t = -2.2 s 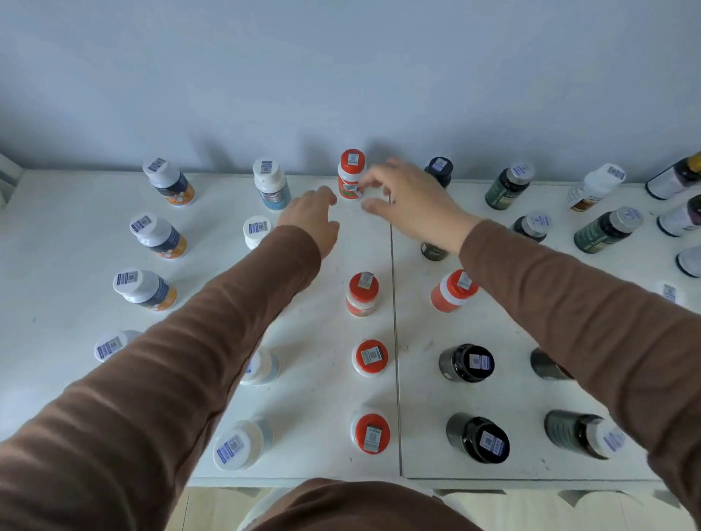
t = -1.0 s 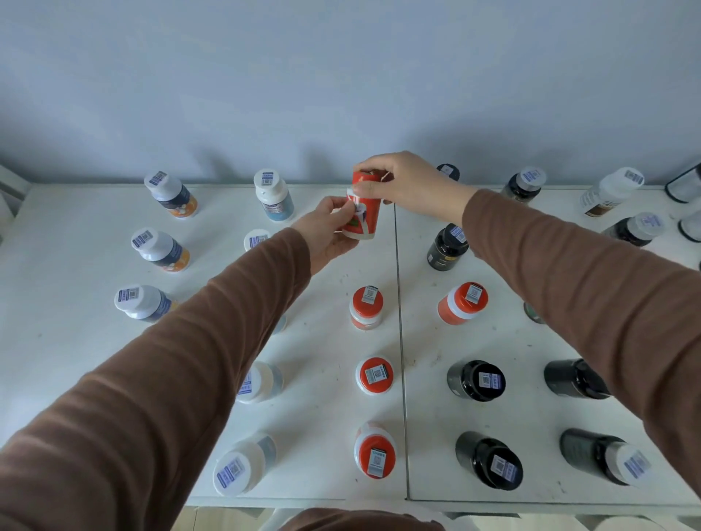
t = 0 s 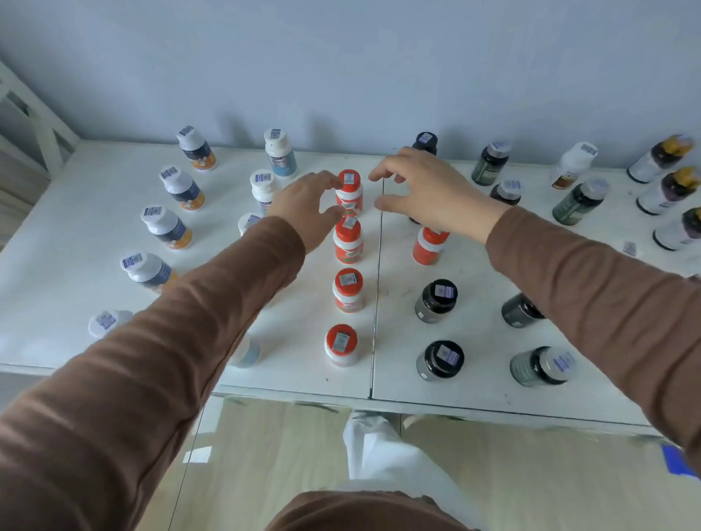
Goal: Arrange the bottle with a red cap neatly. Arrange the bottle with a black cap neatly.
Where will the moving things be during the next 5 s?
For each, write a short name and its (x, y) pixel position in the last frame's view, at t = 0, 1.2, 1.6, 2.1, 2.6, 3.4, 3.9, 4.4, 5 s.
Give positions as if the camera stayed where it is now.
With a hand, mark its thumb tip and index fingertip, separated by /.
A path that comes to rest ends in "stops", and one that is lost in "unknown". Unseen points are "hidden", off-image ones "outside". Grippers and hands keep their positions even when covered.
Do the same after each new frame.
black-capped dark bottle: (440, 360) (440, 360) (440, 360) (440, 360) (446, 337) (449, 368) stops
black-capped dark bottle: (436, 300) (436, 300) (436, 300) (436, 300) (436, 300) (436, 300) (436, 308) (447, 251) (449, 285)
left hand: (340, 203)/(339, 182) (419, 418)/(401, 379) (416, 416)/(401, 377) (407, 385)/(409, 352) (415, 327)/(453, 352) (421, 361)/(427, 328) (414, 300)/(419, 279) (439, 247)/(464, 274) (437, 287)/(445, 273)
right hand: (374, 201)/(371, 180) (462, 423)/(467, 395) (464, 422)/(465, 395) (471, 373)/(441, 336) (458, 300)/(470, 317) (452, 376)/(435, 341) (443, 319)/(426, 285) (463, 208)/(480, 231) (456, 290)/(456, 264)

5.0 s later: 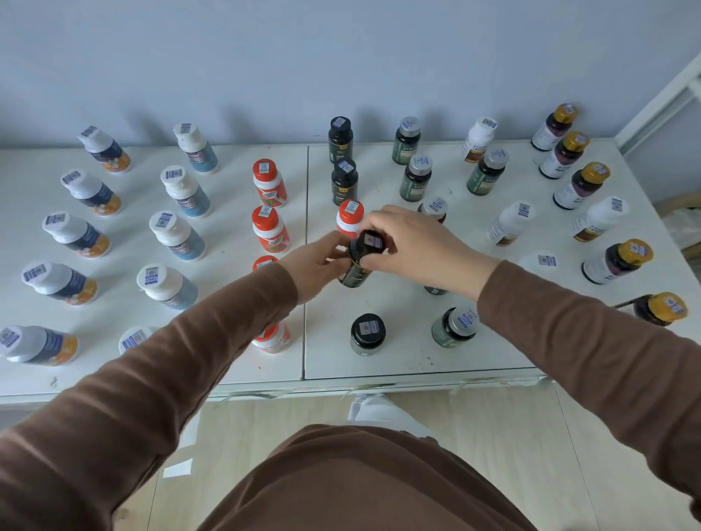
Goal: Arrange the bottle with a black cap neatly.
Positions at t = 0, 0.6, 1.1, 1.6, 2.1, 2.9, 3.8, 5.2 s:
red-capped red and white bottle: (349, 218) (349, 218) (347, 196) (354, 184) (290, 118) (266, 142) stops
black-capped dark bottle: (361, 258) (360, 281) stops
black-capped dark bottle: (344, 181) (344, 181) (344, 181) (344, 181) (344, 181) (344, 181) (348, 162) (351, 233)
left hand: (348, 261)/(357, 248) (330, 233)/(328, 212) (334, 177)/(344, 200) (339, 165)/(353, 187) (260, 118)/(274, 118) (264, 127)/(266, 116) (340, 144)/(370, 178) (328, 151)/(324, 140)
right hand: (361, 261)/(361, 237) (356, 231)/(359, 206) (348, 163)/(351, 167) (352, 141)/(358, 154) (279, 111)/(288, 100) (300, 125)/(297, 115) (343, 106)/(359, 145) (357, 145)/(356, 134)

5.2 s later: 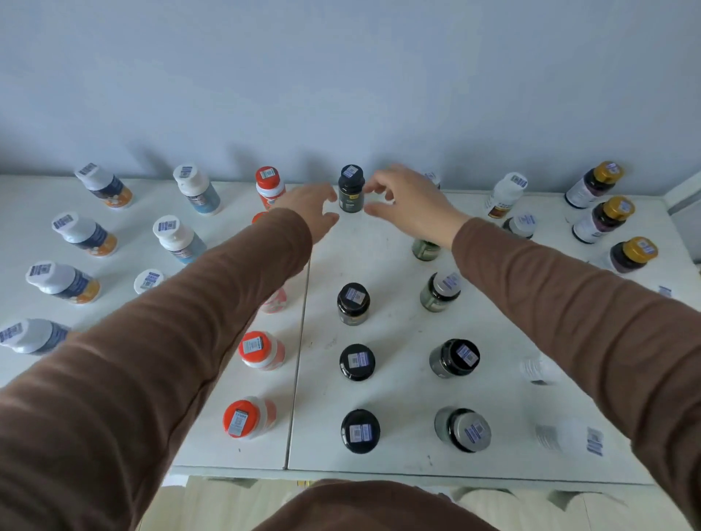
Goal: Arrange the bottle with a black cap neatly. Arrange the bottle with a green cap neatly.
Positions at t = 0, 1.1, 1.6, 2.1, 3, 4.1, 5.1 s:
black-capped dark bottle: (350, 187) (341, 174) (352, 227) (347, 239) stops
left hand: (334, 209)/(332, 194) (333, 161)/(360, 189) (331, 220)/(337, 211) (328, 245)/(331, 232) (458, 506)/(437, 451) (458, 485)/(434, 441) (435, 405)/(472, 441)
right hand: (366, 206)/(367, 193) (347, 135)/(359, 160) (345, 225)/(349, 208) (360, 238)/(360, 214) (512, 482)/(516, 448) (513, 497)/(510, 459) (480, 403)/(494, 411)

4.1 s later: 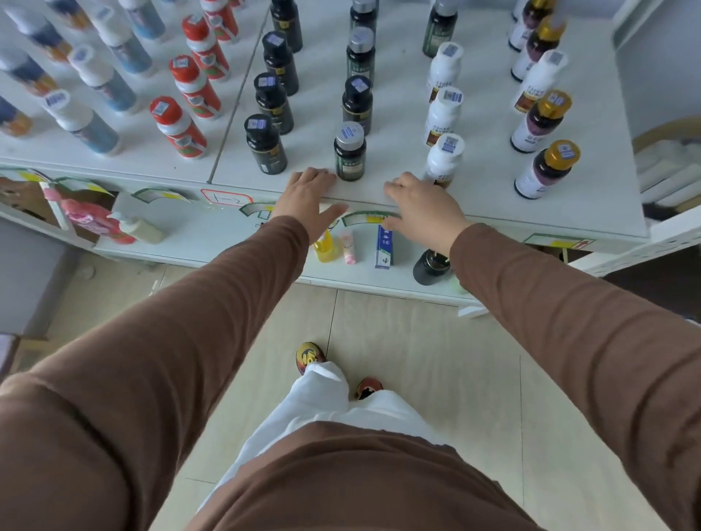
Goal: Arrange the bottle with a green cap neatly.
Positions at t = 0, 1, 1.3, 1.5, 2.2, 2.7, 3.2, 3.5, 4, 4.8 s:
black-capped dark bottle: (357, 102) (357, 102) (357, 102) (357, 102) (351, 87) (349, 25) outside outside outside outside
green bottle with silver cap: (349, 151) (334, 110) (346, 129) (349, 146) stops
left hand: (343, 203)/(332, 177) (316, 103)/(343, 135) (334, 122)/(342, 124) (331, 141)/(342, 129) (330, 68)/(333, 75) (331, 14)/(353, 49) outside outside outside (331, 39)/(339, 33)
right hand: (388, 219)/(394, 197) (328, 49)/(353, 89) (339, 112)/(344, 93) (345, 148)/(339, 119) (356, 65)/(356, 50) outside/(369, 12) outside outside outside (360, 57)/(353, 33)

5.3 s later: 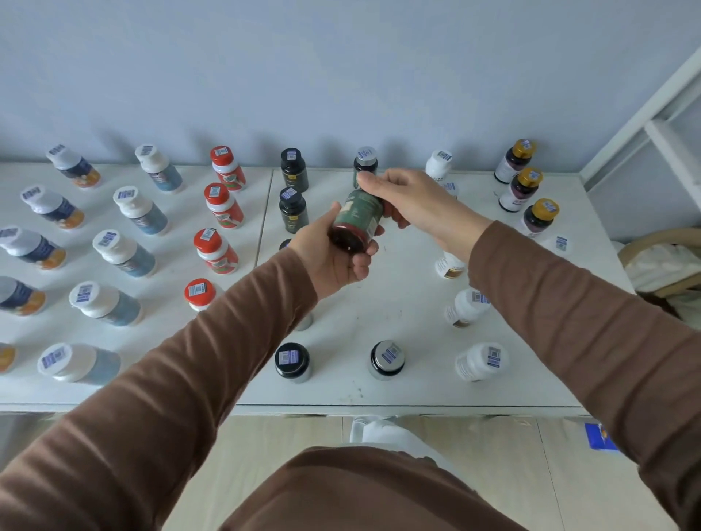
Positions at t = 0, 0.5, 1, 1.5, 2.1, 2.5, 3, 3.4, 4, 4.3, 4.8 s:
green bottle with silver cap: (357, 219) (370, 245) (383, 295) (383, 305) stops
green bottle with silver cap: (368, 205) (368, 205) (368, 205) (368, 205) (360, 185) (356, 174) (378, 233) (377, 254) stops
green bottle with silver cap: (365, 163) (365, 163) (365, 163) (365, 163) (365, 163) (365, 163) (365, 163) (365, 163) (365, 163) (364, 159) (362, 143)
left hand: (344, 206)/(383, 236) (355, 236)/(371, 241) (361, 277)/(366, 264) (356, 220)/(356, 207) (348, 169)/(356, 191) (351, 167)/(374, 190) (367, 239)/(369, 227) (355, 238)/(357, 227) (346, 171)/(344, 164) (344, 158)/(340, 163) (358, 137)/(379, 158)
right hand: (359, 174)/(376, 199) (373, 225)/(367, 208) (384, 304)/(376, 276) (383, 230)/(384, 212) (361, 159)/(368, 166) (359, 127)/(381, 150) (376, 229)/(369, 212) (381, 260)/(366, 234) (370, 157)/(360, 139) (369, 150)/(362, 142) (366, 102)/(381, 128)

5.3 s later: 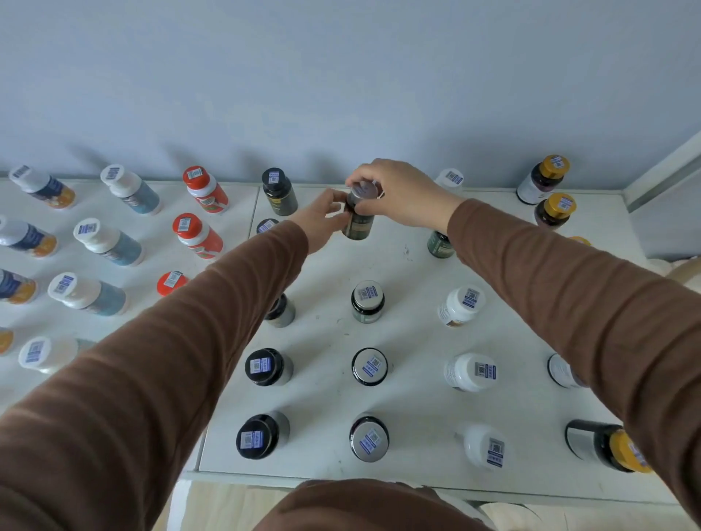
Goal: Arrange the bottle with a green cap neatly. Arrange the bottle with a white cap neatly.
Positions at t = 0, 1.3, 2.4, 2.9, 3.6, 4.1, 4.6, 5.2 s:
green bottle with silver cap: (360, 210) (358, 225) stops
white-capped white bottle with brown label: (471, 371) (471, 371) (471, 371) (471, 371) (471, 371) (471, 371) (472, 377) (481, 320)
left hand: (348, 214)/(352, 203) (455, 513)/(457, 468) (477, 503)/(448, 463) (449, 460)/(448, 420) (458, 424)/(485, 457) (460, 441)/(466, 402) (440, 359)/(441, 339) (463, 298)/(504, 347)
right hand: (359, 208)/(353, 191) (554, 486)/(544, 461) (538, 506)/(531, 476) (506, 471)/(478, 431) (497, 415)/(481, 409) (490, 467)/(473, 423) (479, 387)/(458, 357) (501, 277)/(512, 302)

